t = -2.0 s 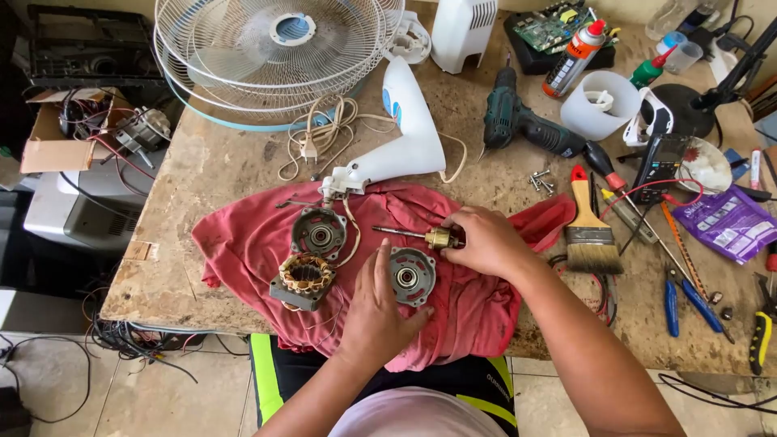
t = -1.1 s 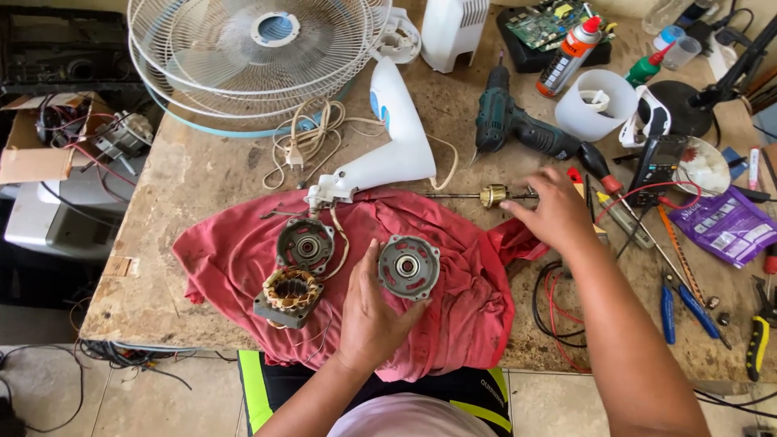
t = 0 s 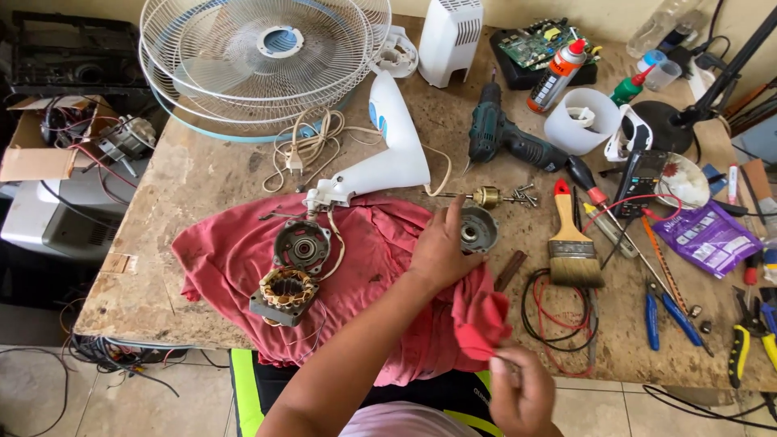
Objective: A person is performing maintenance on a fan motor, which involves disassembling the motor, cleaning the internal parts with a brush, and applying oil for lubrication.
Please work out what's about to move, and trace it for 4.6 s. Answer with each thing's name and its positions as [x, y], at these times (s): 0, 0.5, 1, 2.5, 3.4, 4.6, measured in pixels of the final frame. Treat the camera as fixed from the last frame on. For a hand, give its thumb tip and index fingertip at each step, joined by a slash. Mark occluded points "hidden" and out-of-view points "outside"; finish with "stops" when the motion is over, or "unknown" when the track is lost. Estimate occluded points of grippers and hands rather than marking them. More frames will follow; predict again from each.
motor rotor with steel shaft: [486, 197] [486, 197] [486, 197] [501, 180] [493, 189] [470, 252]
left hand: [485, 257]/[461, 193] [463, 224]/[468, 200] [474, 186]/[479, 177] [484, 182]/[487, 180] [288, 247]/[308, 246] [330, 232]/[338, 228]
right hand: [496, 365]/[496, 355] [539, 209]/[542, 188] [515, 188]/[517, 178] [506, 185]/[507, 179] [492, 204]/[494, 177] [470, 280]/[470, 238]

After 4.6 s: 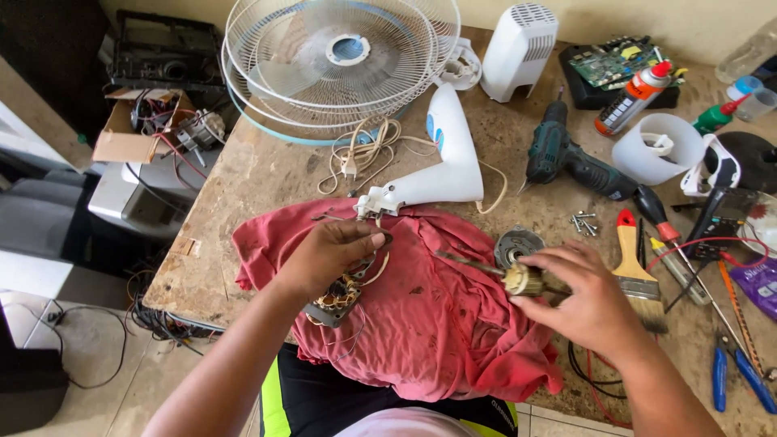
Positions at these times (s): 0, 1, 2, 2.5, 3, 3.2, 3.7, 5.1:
motor rotor with steel shaft: [522, 279] [508, 284] [524, 311] [514, 331] [494, 314] [496, 311] [508, 307] [547, 208]
left hand: [380, 242]/[388, 238] [413, 260]/[420, 258] [449, 290]/[449, 284] [476, 316]/[478, 308] [476, 303]/[482, 305] [478, 298]/[479, 303] [496, 323]/[499, 306] [320, 257]/[324, 250]
right hand: [518, 307]/[522, 263] [507, 307]/[509, 269] [519, 335]/[526, 295] [506, 350]/[519, 313] [491, 333]/[532, 313] [493, 328]/[526, 305] [515, 329]/[521, 290] [507, 332]/[521, 316]

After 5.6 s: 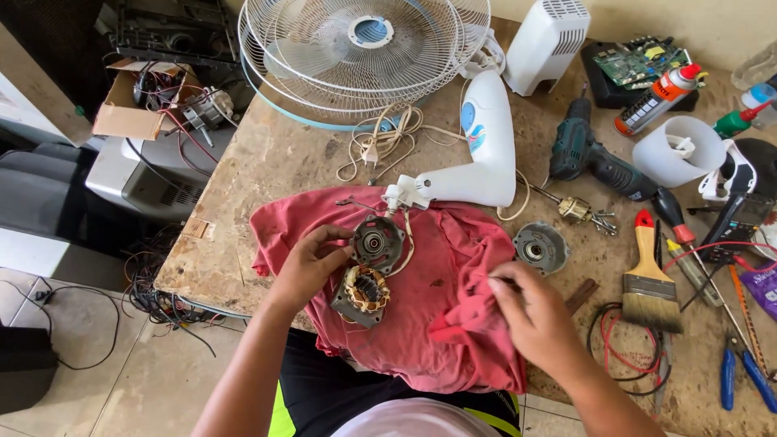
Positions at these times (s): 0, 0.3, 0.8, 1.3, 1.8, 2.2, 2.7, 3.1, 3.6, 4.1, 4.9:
red cloth: [413, 295] [403, 306] stops
left hand: [351, 251]/[353, 238] [356, 256]/[352, 231] [358, 258]/[355, 233] [359, 260]/[354, 235] [366, 264]/[360, 225] [367, 267]/[362, 233] [363, 265]/[358, 234] stops
right hand: [495, 286]/[489, 284] [405, 273]/[412, 252] [386, 249]/[382, 246] [379, 259]/[377, 259] [389, 244]/[390, 242] [388, 255]/[400, 263] [369, 255]/[373, 255] [397, 265]/[404, 266] [400, 259]/[394, 241] [375, 260]/[370, 262] [391, 253]/[377, 255]

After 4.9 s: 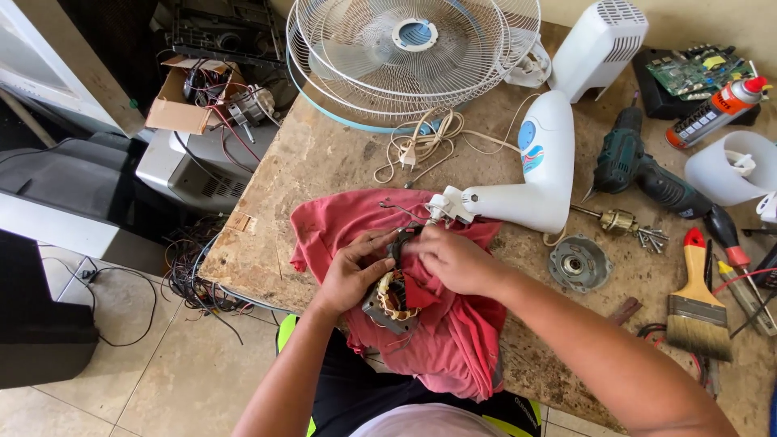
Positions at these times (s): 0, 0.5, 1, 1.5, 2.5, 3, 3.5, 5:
right hand: [425, 257]/[410, 258] [400, 257]/[399, 247] [430, 266]/[428, 267] [428, 258]/[431, 260] [424, 261]/[434, 266] [421, 257]/[415, 247] [455, 287]/[459, 295] [424, 268]/[431, 267]

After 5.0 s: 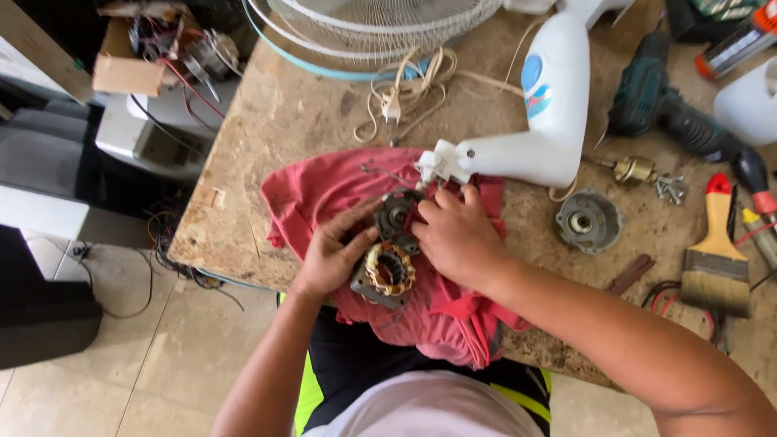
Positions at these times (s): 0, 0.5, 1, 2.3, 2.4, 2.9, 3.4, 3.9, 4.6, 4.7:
left hand: [383, 234]/[385, 203] [378, 232]/[377, 203] [384, 233]/[384, 201] [380, 234]/[356, 211] [381, 233]/[357, 211] [378, 236]/[351, 213] stops
right hand: [417, 237]/[424, 235] [406, 219]/[396, 214] [424, 200]/[405, 184] [423, 231]/[433, 235] [425, 221]/[424, 215] [416, 240]/[423, 241] [420, 246]/[415, 241] [422, 226]/[413, 211] [408, 233]/[396, 226] [407, 234]/[393, 224]

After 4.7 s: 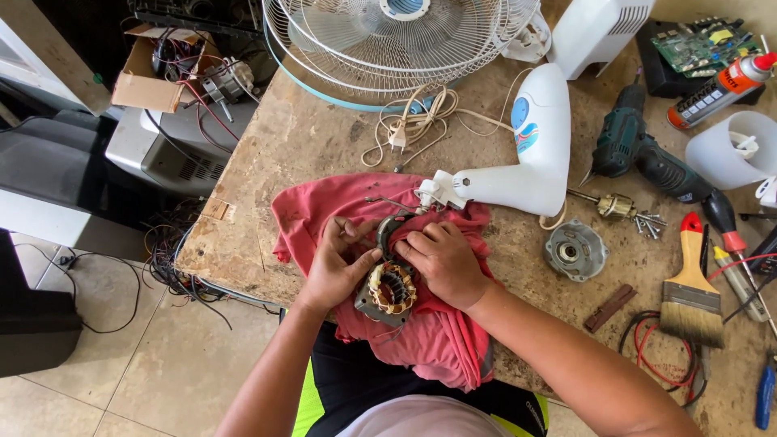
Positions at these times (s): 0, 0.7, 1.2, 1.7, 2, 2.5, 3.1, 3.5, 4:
light gray motor end cap: [574, 251] [574, 251] [574, 251] [574, 251] [579, 255] [576, 256] [581, 260] [503, 274] [493, 288]
dark gray motor end cap: [390, 234] [393, 233] [402, 237] [412, 243] stops
red cloth: [422, 303] [424, 303] [420, 300] [441, 285] [441, 278] [445, 284] [447, 285] [431, 289] [435, 288]
left hand: [380, 251]/[355, 234] [383, 253]/[357, 232] [379, 255]/[354, 235] [465, 264]/[452, 237] [574, 285]/[561, 212] [580, 285]/[561, 215] [575, 298]/[566, 227] [500, 299]/[491, 260] [471, 312]/[513, 260]
right hand: [408, 253]/[395, 243] [405, 242]/[399, 237] [419, 266]/[426, 266] [586, 331]/[579, 316] [580, 345]/[579, 314] [577, 347]/[567, 330] [581, 341]/[576, 327] [532, 328]/[527, 316] [497, 300]/[495, 298]

